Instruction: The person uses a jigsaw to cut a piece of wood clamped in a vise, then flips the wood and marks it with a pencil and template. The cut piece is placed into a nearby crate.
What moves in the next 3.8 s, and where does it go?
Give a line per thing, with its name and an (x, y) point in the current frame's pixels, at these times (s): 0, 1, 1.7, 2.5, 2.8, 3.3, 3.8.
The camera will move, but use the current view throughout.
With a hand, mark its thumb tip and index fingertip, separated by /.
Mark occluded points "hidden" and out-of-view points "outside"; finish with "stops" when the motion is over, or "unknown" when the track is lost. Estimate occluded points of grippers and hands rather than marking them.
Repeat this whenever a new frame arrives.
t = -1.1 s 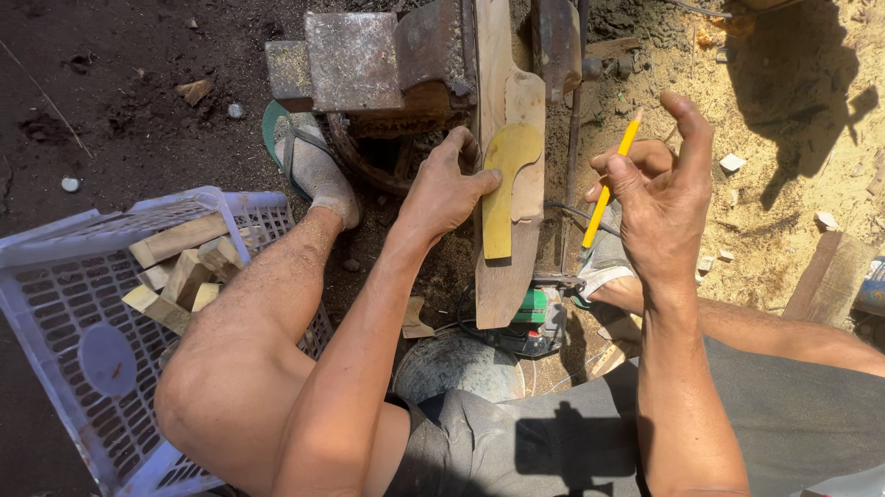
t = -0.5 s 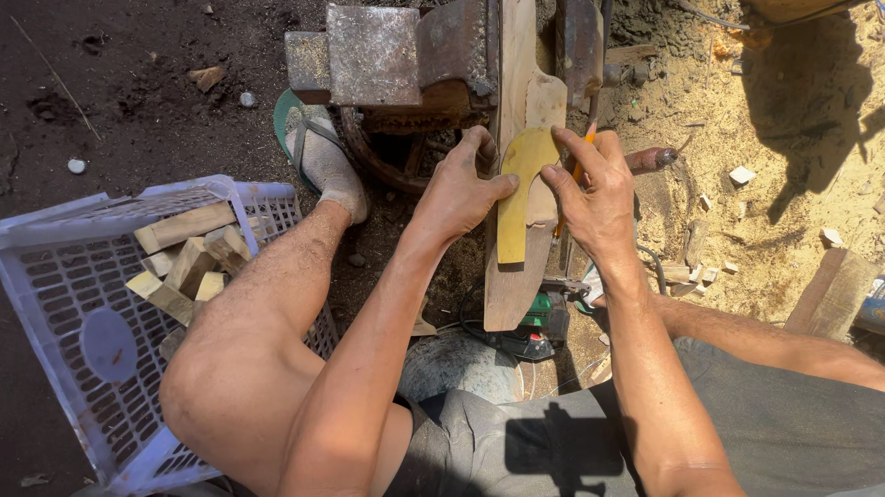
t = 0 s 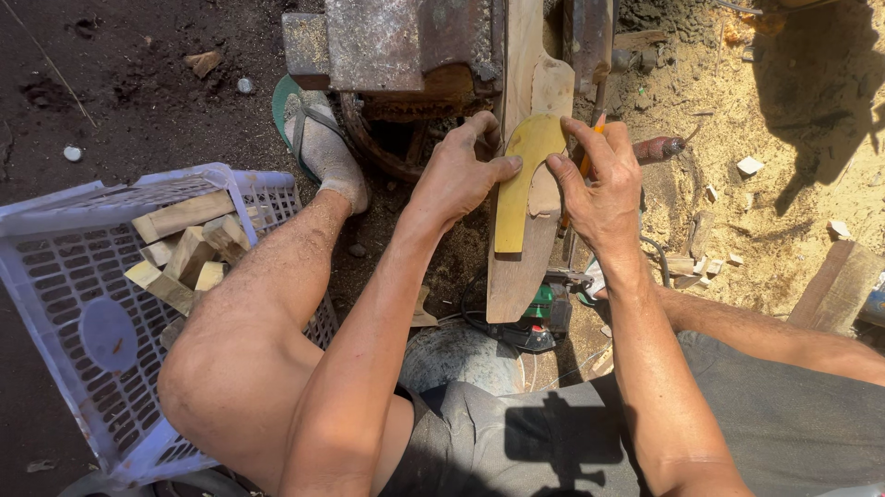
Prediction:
yellow pencil: (585, 163) (580, 167) (572, 163) (572, 161) (568, 158) (574, 160) (569, 179)
left hand: (517, 168)/(503, 142) (524, 171)/(503, 129) (526, 169)/(488, 106) (535, 167)/(503, 106) (524, 166)/(501, 117) (525, 172)/(505, 145) (523, 168)/(490, 116)

